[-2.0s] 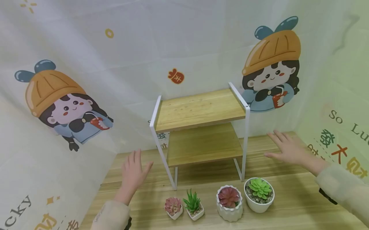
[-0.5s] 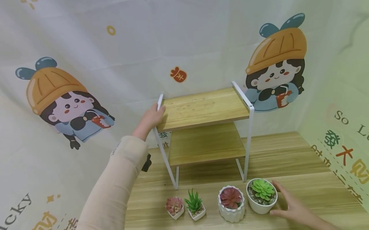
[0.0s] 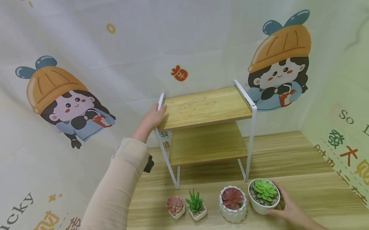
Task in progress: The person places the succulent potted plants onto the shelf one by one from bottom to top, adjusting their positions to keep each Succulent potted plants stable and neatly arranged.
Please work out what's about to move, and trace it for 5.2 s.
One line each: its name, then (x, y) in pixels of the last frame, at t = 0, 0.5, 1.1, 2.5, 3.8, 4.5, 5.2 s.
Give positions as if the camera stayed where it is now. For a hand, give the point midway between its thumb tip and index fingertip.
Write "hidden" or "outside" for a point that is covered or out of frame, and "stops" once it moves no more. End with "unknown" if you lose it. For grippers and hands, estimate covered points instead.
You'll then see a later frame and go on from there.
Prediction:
green rosette succulent in round white pot: (264, 196) (263, 196) (263, 196) (266, 190) (223, 159) (196, 147) (185, 146)
right hand: (259, 189) (257, 189) (256, 189) (258, 184) (218, 154) (193, 140) (183, 139)

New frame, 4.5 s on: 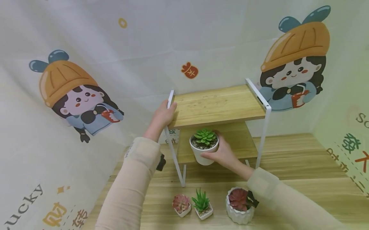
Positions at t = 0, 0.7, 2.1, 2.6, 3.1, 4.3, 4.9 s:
green rosette succulent in round white pot: (204, 146) (194, 145) (191, 143) stops
right hand: (201, 139) (191, 137) (192, 140) (218, 147) (241, 190) (232, 196) (231, 196)

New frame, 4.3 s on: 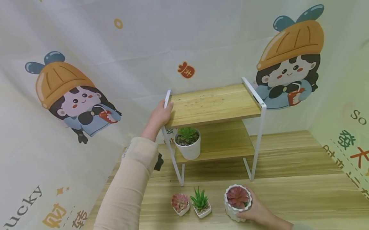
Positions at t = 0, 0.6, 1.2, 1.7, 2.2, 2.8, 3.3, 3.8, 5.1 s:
dark red succulent in ribbed white pot: (238, 202) (238, 202) (239, 203) (238, 196) (231, 177) (222, 153) (219, 147) (222, 145) (225, 139)
right hand: (230, 194) (229, 194) (231, 195) (230, 188) (224, 171) (216, 147) (211, 141) (216, 139) (224, 134)

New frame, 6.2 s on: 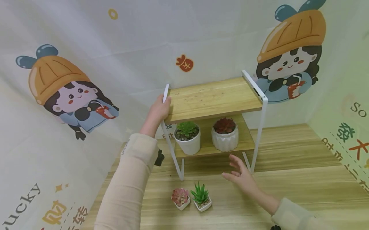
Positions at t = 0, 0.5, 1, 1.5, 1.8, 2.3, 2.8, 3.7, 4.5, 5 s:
spiky green succulent in square white pot: (201, 197) (201, 197) (201, 197) (201, 198) (201, 197) (201, 198) (203, 197) (218, 184) (225, 144) (231, 111)
right hand: (219, 161) (203, 186) (196, 195) (196, 194) (195, 194) (196, 194) (197, 194) (209, 181) (215, 146) (220, 118)

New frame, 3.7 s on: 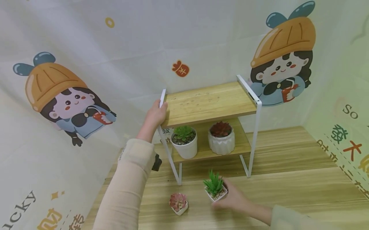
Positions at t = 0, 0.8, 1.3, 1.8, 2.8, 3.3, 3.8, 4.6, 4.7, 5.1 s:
spiky green succulent in square white pot: (215, 187) (221, 147) (226, 114) (224, 100) (219, 94) stops
right hand: (207, 185) (211, 149) (215, 121) (213, 108) (212, 101) (211, 100) (212, 100) (236, 80) (237, 83) (237, 87)

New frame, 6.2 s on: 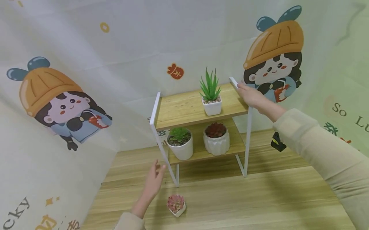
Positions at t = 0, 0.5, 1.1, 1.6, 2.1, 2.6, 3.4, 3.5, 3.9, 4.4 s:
pink succulent in small white pot: (176, 205) (176, 204) (176, 204) (176, 204) (175, 199) (172, 173) (165, 113) (165, 110) (167, 106) (169, 106)
left hand: (158, 158) (172, 192) (172, 199) (173, 200) (172, 194) (168, 170) (162, 117) (162, 114) (163, 109) (165, 111)

